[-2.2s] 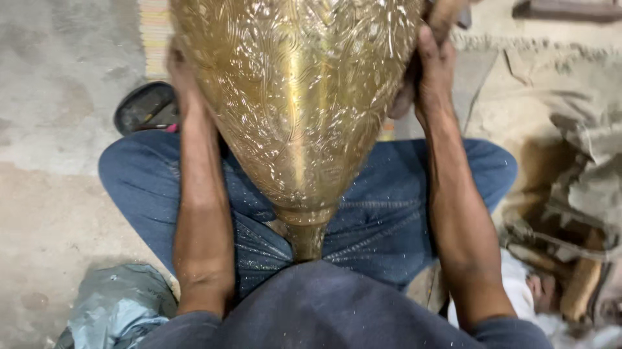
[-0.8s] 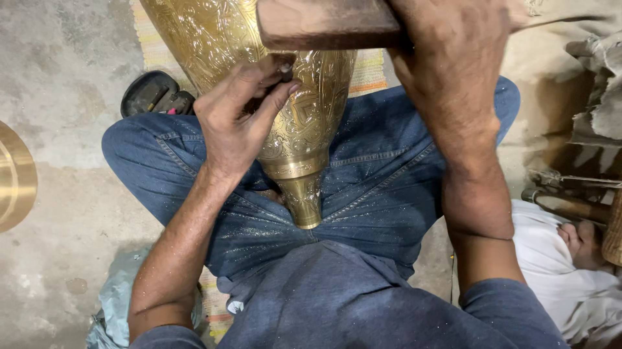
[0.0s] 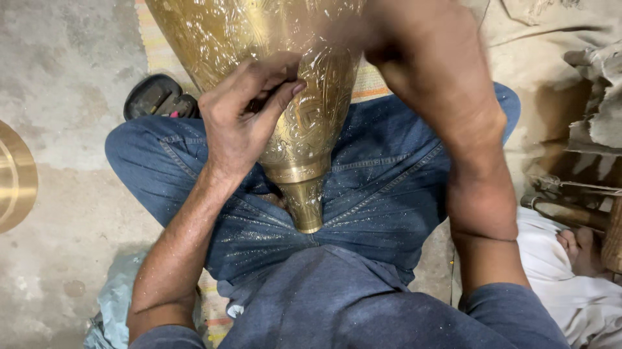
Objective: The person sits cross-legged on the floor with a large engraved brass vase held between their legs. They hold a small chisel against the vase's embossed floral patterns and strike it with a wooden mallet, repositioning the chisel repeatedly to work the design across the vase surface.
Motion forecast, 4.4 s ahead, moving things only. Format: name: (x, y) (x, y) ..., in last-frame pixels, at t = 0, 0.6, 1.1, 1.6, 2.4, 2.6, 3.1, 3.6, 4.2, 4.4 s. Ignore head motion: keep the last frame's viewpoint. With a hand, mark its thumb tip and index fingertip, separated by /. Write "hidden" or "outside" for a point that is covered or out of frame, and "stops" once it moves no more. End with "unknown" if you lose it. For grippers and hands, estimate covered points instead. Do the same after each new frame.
wooden mallet: (374, 27) (370, 37) (429, 21) (363, 46) (369, 45) (373, 31) (387, 24) (421, 6) (406, 19) (405, 16)
right hand: (371, 34)/(390, 19) (401, 44)/(388, 31) (397, 19)/(409, 13) (379, 36)/(393, 32) (396, 52)/(400, 35) (394, 45)/(400, 29) (403, 33)/(411, 5) (383, 25)/(390, 12) (373, 44)/(381, 35) (385, 51)/(391, 17)

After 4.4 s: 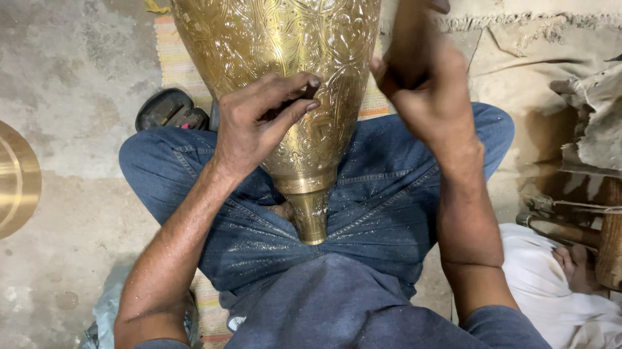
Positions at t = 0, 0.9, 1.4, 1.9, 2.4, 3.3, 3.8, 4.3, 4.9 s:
wooden mallet: (411, 44) (411, 62) (416, 54) (383, 84) (384, 80) (394, 59) (376, 73) (379, 70) (384, 59)
right hand: (392, 74)/(398, 44) (390, 72)/(401, 62) (398, 82)/(406, 61) (393, 83)/(406, 70) (410, 85)/(410, 79) (383, 69)/(399, 47) (389, 68)/(411, 59) (397, 74)/(403, 58) (390, 69)/(408, 61)

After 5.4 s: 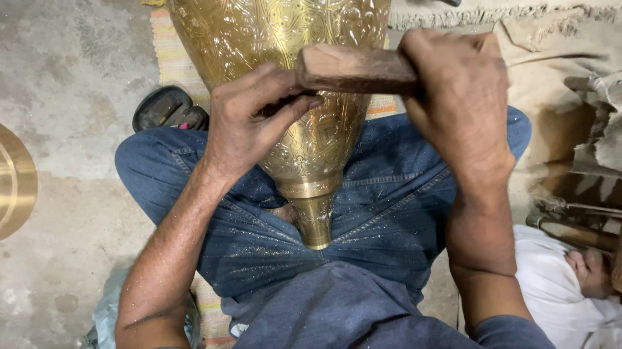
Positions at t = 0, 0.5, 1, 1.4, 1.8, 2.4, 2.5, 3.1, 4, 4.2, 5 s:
small metal chisel: (313, 86) (311, 87) (316, 84) (305, 80) (306, 81) (304, 89) (305, 84) (306, 83) (308, 83) (307, 87) (294, 77)
wooden mallet: (384, 70) (392, 67) (406, 37) (387, 45) (465, 27) (387, 57) (417, 37) (380, 64) (393, 45) (380, 58) (429, 5)
left hand: (312, 103)/(312, 72) (310, 103)/(306, 81) (310, 105)/(307, 75) (303, 94)/(297, 70) (308, 101)/(303, 71) (306, 99)/(299, 75) (306, 100)/(299, 78) (308, 103)/(300, 82) (308, 103)/(306, 76) (305, 105)/(301, 83) (300, 92)/(287, 64)
right hand: (401, 69)/(419, 49) (417, 75)/(422, 57) (408, 66)/(420, 50) (410, 64)/(416, 44) (409, 46)/(433, 31) (415, 57)/(413, 45) (417, 59)/(413, 41) (407, 65)/(410, 52) (398, 65)/(413, 41) (394, 72)/(413, 41) (390, 15)/(402, 3)

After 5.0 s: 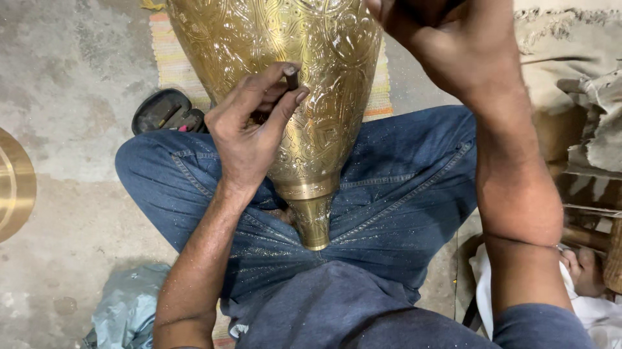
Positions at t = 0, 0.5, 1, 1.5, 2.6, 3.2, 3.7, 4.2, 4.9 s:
small metal chisel: (292, 80) (290, 79) (283, 78) (279, 79) hidden (284, 82) (286, 79) (287, 79) (292, 83)
wooden mallet: (423, 10) (359, 18) (389, 22) hidden (348, 53) (368, 43) (402, 20) (358, 41) (362, 48)
left hand: (298, 94)/(285, 67) (294, 94)/(282, 72) (289, 93)/(279, 72) (284, 94)/(276, 73) (286, 97)/(276, 80) (294, 95)/(281, 74) (293, 93)/(281, 68) (292, 92)/(283, 72) (296, 91)/(286, 73)
right hand: (385, 20)/(396, 8) (397, 39)/(393, 14) (398, 45)/(395, 15) unknown

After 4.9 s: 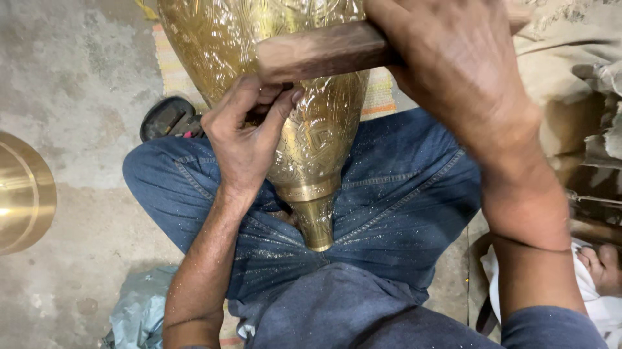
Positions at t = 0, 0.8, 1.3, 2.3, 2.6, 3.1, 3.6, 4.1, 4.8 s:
small metal chisel: (287, 85) (287, 78) (288, 80) (288, 85) (290, 82) (285, 77) (292, 82) (194, 76) (269, 113)
wooden mallet: (355, 47) (351, 28) (355, 46) (366, 42) (443, 15) (396, 15) (376, 16) (409, 10) outside
left hand: (291, 93)/(280, 76) (293, 93)/(283, 69) (295, 94)/(283, 78) (294, 95)/(283, 74) (294, 98)/(282, 73) (294, 95)/(283, 78) (297, 101)/(286, 81) (220, 88)/(210, 79) (278, 117)/(262, 100)
right hand: (403, 40)/(399, 10) (394, 36)/(401, 16) (387, 38)/(391, 22) (405, 38)/(406, 21) (400, 36)/(417, 18) (397, 28)/(402, 10) (396, 47)/(388, 9) (416, 33)/(419, 7) (412, 21)/outside

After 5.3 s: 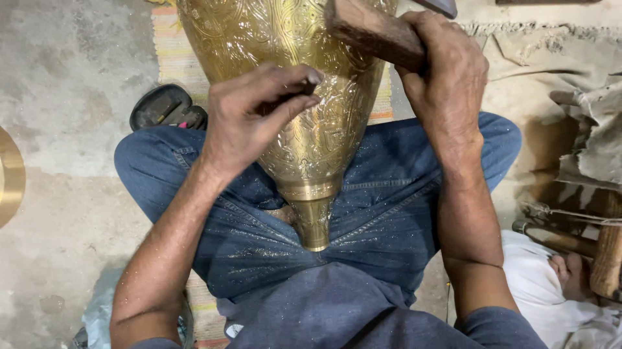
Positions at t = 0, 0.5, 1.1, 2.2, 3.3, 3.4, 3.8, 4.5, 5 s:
wooden mallet: (389, 39) (429, 40) (382, 57) (383, 63) (408, 44) (412, 55) (420, 43) (430, 48) (386, 77)
right hand: (406, 57)/(414, 30) (399, 51)/(418, 43) (401, 59)/(416, 40) (408, 71)/(412, 50) (409, 71)/(416, 46) (410, 77)/(409, 53) (403, 82)/(410, 62) (405, 75)/(420, 44) (408, 82)/(420, 61)

